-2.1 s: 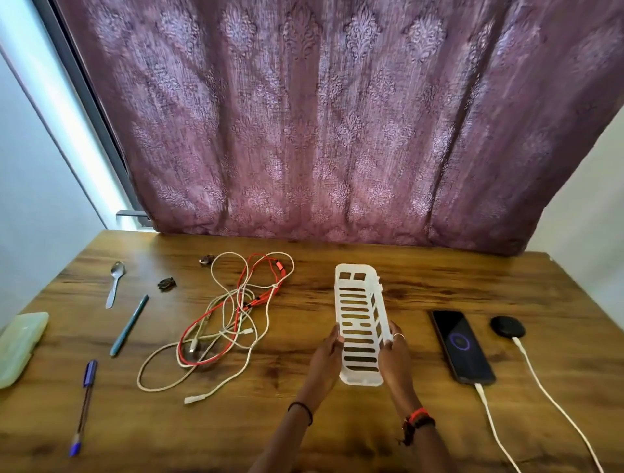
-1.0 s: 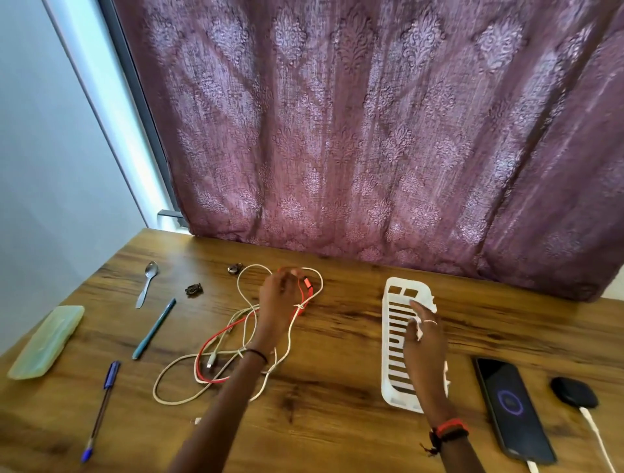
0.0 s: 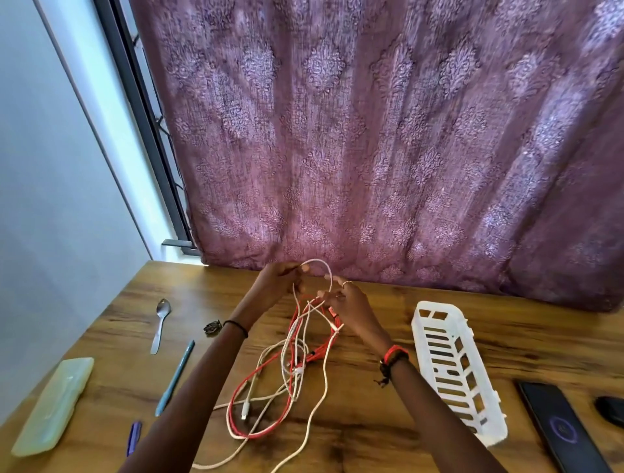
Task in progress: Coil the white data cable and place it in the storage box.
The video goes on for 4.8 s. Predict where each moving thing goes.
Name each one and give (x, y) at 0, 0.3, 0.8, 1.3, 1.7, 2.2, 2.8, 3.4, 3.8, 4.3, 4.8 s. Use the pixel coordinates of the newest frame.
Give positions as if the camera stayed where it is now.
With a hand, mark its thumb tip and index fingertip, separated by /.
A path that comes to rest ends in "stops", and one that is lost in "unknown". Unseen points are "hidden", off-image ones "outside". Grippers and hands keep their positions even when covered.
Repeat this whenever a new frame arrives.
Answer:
white data cable: (314, 288) (319, 289) (334, 260) (369, 257) (385, 247) (395, 245) (356, 208) (350, 212) (331, 250) (343, 221) (340, 223)
left hand: (305, 270)/(312, 273) (307, 246)/(313, 255) (287, 256)/(288, 271) (307, 251)/(309, 225) (325, 244)/(331, 237) (325, 238)/(332, 244) (333, 216)/(342, 233) (313, 195)/(328, 182) (325, 196)/(334, 184) (341, 219)/(341, 230) (340, 223)/(345, 237)
right hand: (318, 293)/(323, 282) (343, 266)/(335, 268) (354, 258)/(346, 258) (355, 228)/(349, 219) (377, 216)/(368, 208) (385, 223)/(382, 216) (365, 209)/(354, 202) (361, 226)/(364, 230) (339, 260)/(335, 254) (349, 220)/(341, 215) (351, 219)/(343, 211)

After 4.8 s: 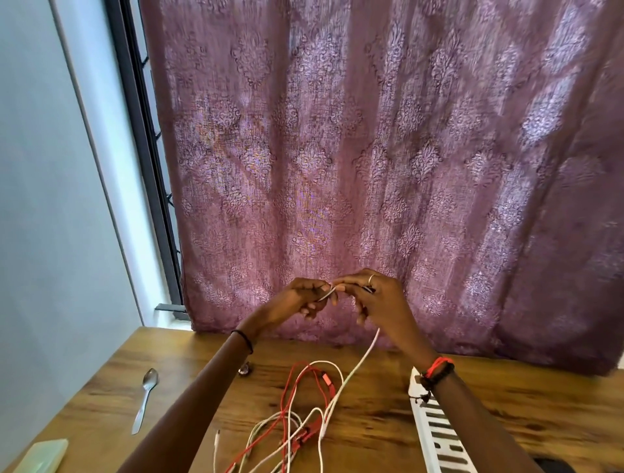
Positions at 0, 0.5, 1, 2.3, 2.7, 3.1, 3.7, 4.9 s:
white data cable: (331, 291) (336, 262) (323, 274) (333, 268) (333, 269) (319, 263) (304, 271) (289, 290)
left hand: (330, 290)/(336, 303) (316, 271)/(339, 266) (306, 262)/(324, 250) (329, 270)/(347, 270) (328, 265)/(344, 266) (307, 252)/(326, 240) (307, 258)/(320, 251) (277, 276)/(295, 262)
right hand: (341, 286)/(333, 279) (351, 266)/(343, 258) (332, 293)/(328, 289) (342, 255)/(338, 254) (342, 251)/(338, 247) (333, 267)/(323, 263) (325, 310)/(326, 312) (303, 311)/(301, 297)

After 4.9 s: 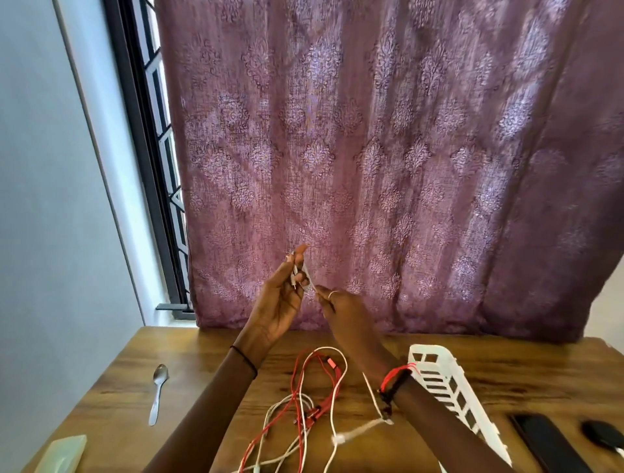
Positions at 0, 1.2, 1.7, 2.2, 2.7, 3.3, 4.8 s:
white data cable: (303, 274) (347, 301) (364, 307) (363, 313) (358, 324) (351, 316) (349, 308)
left hand: (293, 262)/(307, 249) (350, 306)/(359, 317) (361, 314)/(375, 321) (360, 307)/(369, 305) (354, 316)/(365, 316) (342, 304)/(352, 305) (336, 303)/(343, 300)
right hand: (317, 292)/(312, 281) (364, 311)/(360, 327) (378, 318)/(365, 308) (363, 309)/(360, 293) (369, 324)/(351, 310) (350, 314)/(353, 287) (368, 312)/(369, 307)

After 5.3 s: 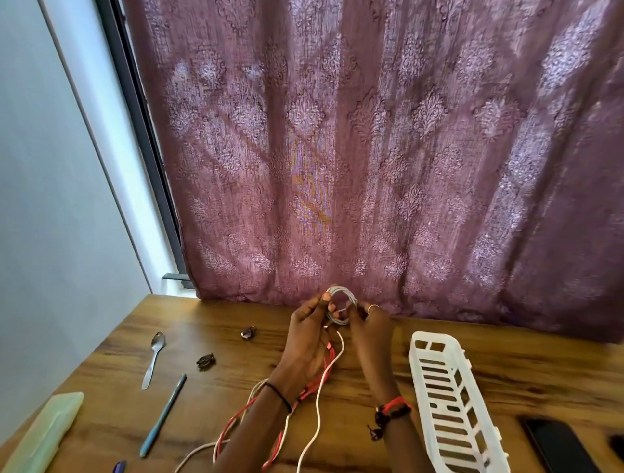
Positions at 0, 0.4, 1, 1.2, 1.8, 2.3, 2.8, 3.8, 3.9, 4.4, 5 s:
white data cable: (340, 305) (337, 317) (337, 316) (336, 315) (328, 308) (339, 304) (334, 303) (341, 304) (333, 300) (334, 315) (324, 310)
left hand: (331, 296)/(342, 298) (328, 313)/(333, 321) (326, 309)/(329, 309) (326, 308)/(329, 305) (316, 304)/(321, 310) (330, 313)/(340, 314) (341, 306)/(348, 310) (330, 319)/(337, 317) (326, 314)/(332, 312) (327, 327)/(341, 324) (316, 304)/(329, 302)
right hand: (352, 300)/(349, 305) (348, 311)/(345, 321) (342, 326)/(342, 319) (345, 328)/(346, 319) (349, 332)/(341, 317) (355, 317)/(354, 311) (340, 317)/(334, 309) (337, 315)/(347, 306) (343, 318)/(353, 309) (357, 315)/(345, 312) (349, 309)/(344, 302)

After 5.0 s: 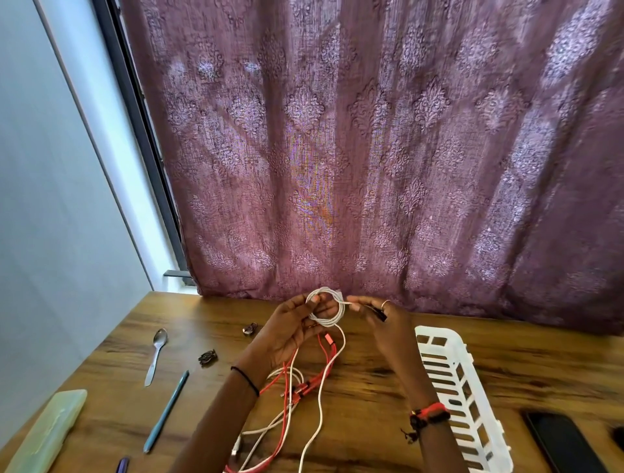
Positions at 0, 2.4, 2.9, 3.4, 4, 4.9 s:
white data cable: (326, 306) (331, 302) (327, 310) (332, 319) (338, 322) (339, 314)
left hand: (317, 300)/(331, 298) (330, 295)/(336, 303) (323, 304)/(330, 305) (331, 311)/(340, 308) (331, 313)/(339, 313) (337, 310)/(342, 306)

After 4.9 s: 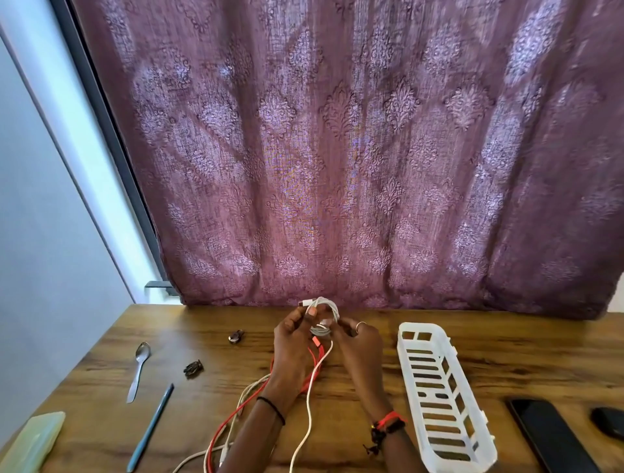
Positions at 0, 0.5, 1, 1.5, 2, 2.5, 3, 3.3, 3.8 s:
white data cable: (322, 316) (321, 322) (327, 324) (327, 339) (318, 337) (317, 330) (321, 335) (324, 337) (332, 344)
left hand: (319, 312)/(325, 308) (312, 320)/(322, 320) (318, 323)/(326, 323) (320, 333)/(323, 315) (304, 328)/(307, 325) (298, 320)/(309, 312) (312, 323)/(322, 332) (316, 325)/(326, 327) (317, 335)/(324, 335)
right hand: (329, 318)/(327, 323) (334, 321)/(326, 331) (321, 333)/(322, 328) (331, 331)/(332, 318) (324, 334)/(323, 317) (318, 326)/(325, 304) (317, 329)/(323, 314) (323, 329)/(327, 314) (330, 335)/(327, 317)

